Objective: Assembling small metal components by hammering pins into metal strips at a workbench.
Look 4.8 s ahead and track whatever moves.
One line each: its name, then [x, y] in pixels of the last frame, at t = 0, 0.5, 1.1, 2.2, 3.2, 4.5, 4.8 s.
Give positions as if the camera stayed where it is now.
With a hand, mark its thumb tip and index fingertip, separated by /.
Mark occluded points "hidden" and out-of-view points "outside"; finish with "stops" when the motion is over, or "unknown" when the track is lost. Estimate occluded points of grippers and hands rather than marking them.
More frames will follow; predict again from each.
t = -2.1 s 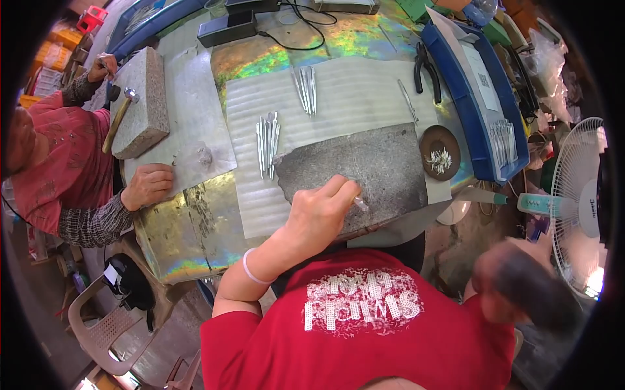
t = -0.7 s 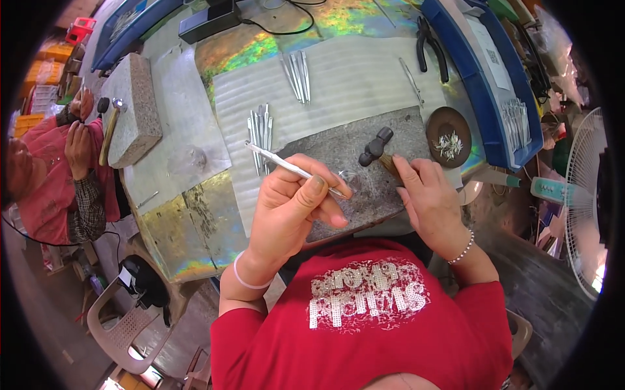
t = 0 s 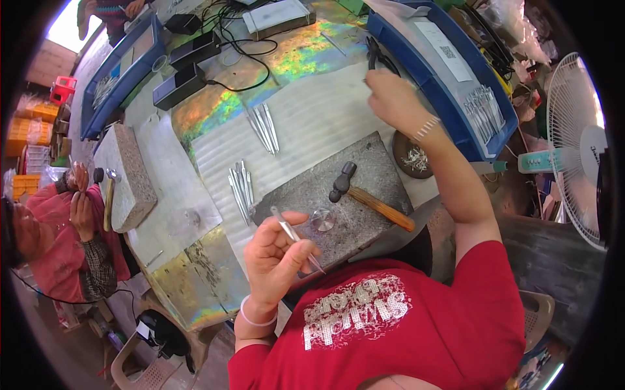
slim silver metal tweezer strip: [296, 239] [352, 235] [352, 246] [362, 252] [362, 247] [293, 220] [291, 221]
slim silver metal tweezer strip: [358, 197] [362, 247] [360, 246] [365, 249] [368, 243] [358, 97] [358, 97]
left hand: [298, 235]/[304, 223] [347, 244]/[348, 230] [355, 253]/[352, 248] [374, 244]/[360, 247] [370, 238]/[364, 240] [315, 223]/[317, 218] [313, 223]/[315, 220]
right hand: [379, 91]/[378, 88] [367, 240]/[364, 231] [357, 252]/[362, 242] [368, 206]/[372, 214] [366, 202]/[369, 211] [382, 214]/[379, 188] [381, 216]/[380, 191]

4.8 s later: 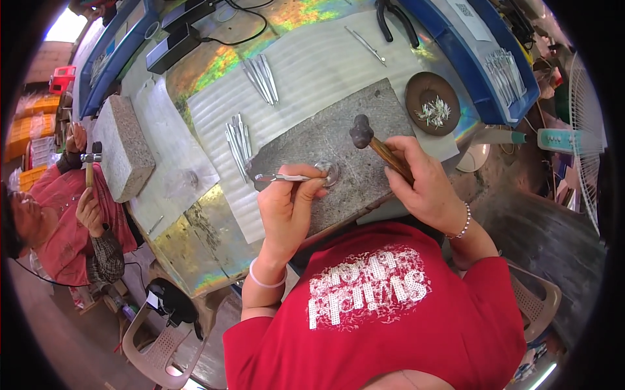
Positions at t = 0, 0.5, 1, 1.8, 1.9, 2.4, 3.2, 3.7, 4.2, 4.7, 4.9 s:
ball-peen hammer with wooden handle: [383, 152] [381, 169] [340, 197] [369, 226] [405, 226] [371, 145] [366, 152] stops
slim silver metal tweezer strip: [290, 177] [309, 192] [321, 190] [339, 186] [341, 190] [251, 174] [299, 169] [295, 182] [308, 203] [337, 229] [342, 227]
left hand: [315, 180]/[317, 176] [319, 185]/[322, 178] [327, 201]/[331, 187] [325, 190]/[334, 182] [324, 188]/[330, 181] [260, 173]/[280, 178] [314, 184]/[324, 190] [312, 195]/[319, 195] [319, 205]/[327, 194] [332, 233]/[336, 217] [338, 237]/[343, 222]
right hand: [391, 173]/[390, 144] [379, 199]/[380, 164] [346, 227]/[334, 194] [422, 251]/[411, 224] [419, 244]/[396, 200] [392, 168]/[378, 134] [369, 205]/[360, 186] [345, 229]/[339, 218] [342, 205]/[342, 193] [350, 203]/[344, 197] [347, 208]/[336, 201]

